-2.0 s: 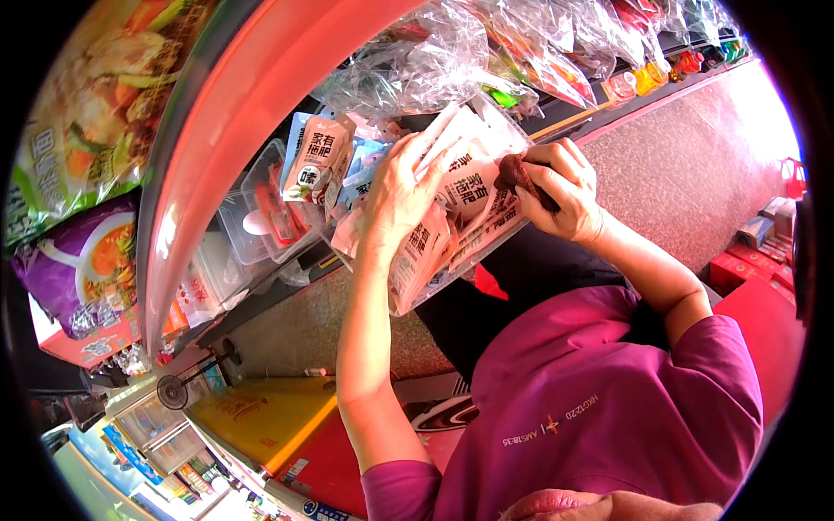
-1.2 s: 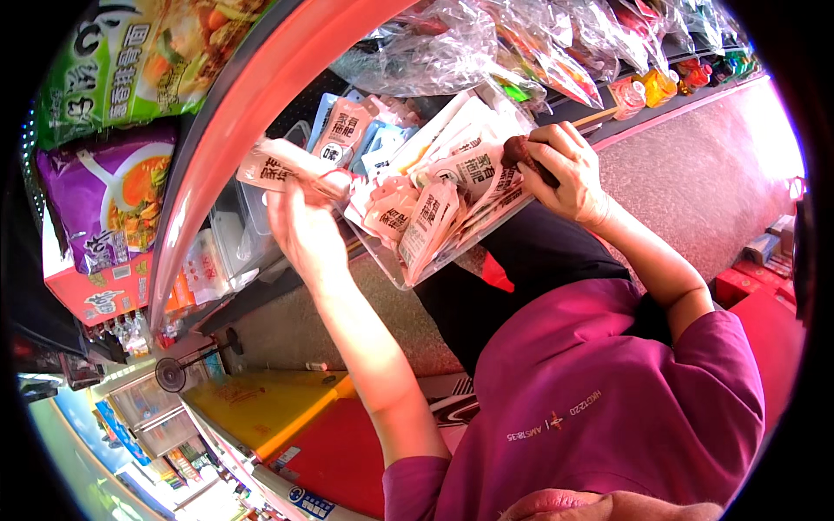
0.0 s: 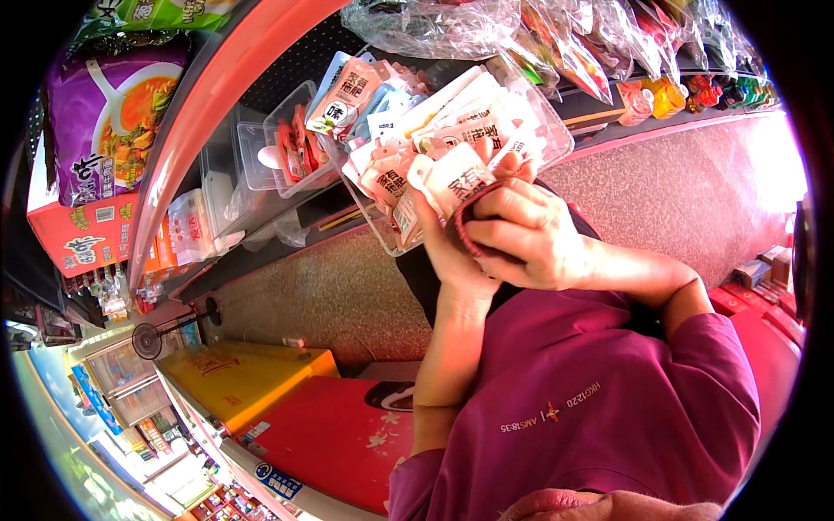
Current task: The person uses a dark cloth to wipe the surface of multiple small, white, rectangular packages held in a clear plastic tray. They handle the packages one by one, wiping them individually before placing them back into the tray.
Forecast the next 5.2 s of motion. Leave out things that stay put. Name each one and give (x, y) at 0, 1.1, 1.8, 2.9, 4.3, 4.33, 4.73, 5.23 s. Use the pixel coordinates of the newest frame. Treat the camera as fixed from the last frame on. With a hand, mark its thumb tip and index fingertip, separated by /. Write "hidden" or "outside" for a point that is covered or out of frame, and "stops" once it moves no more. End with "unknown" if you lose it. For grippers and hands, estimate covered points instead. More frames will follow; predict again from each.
dark maroon cloth: (469, 224) (512, 235) (518, 246) (517, 235) stops
pale pink snack packets: (459, 185) (432, 214) (428, 209) (423, 210) (431, 214) stops
left hand: (400, 192)/(475, 143) (400, 223)/(397, 197) (431, 205)/(426, 181) (444, 204)/(435, 190) (466, 203)/(448, 189) stops
right hand: (487, 244)/(481, 221) (479, 219)/(488, 211) (493, 199)/(472, 217) (492, 192)/(484, 206) stops

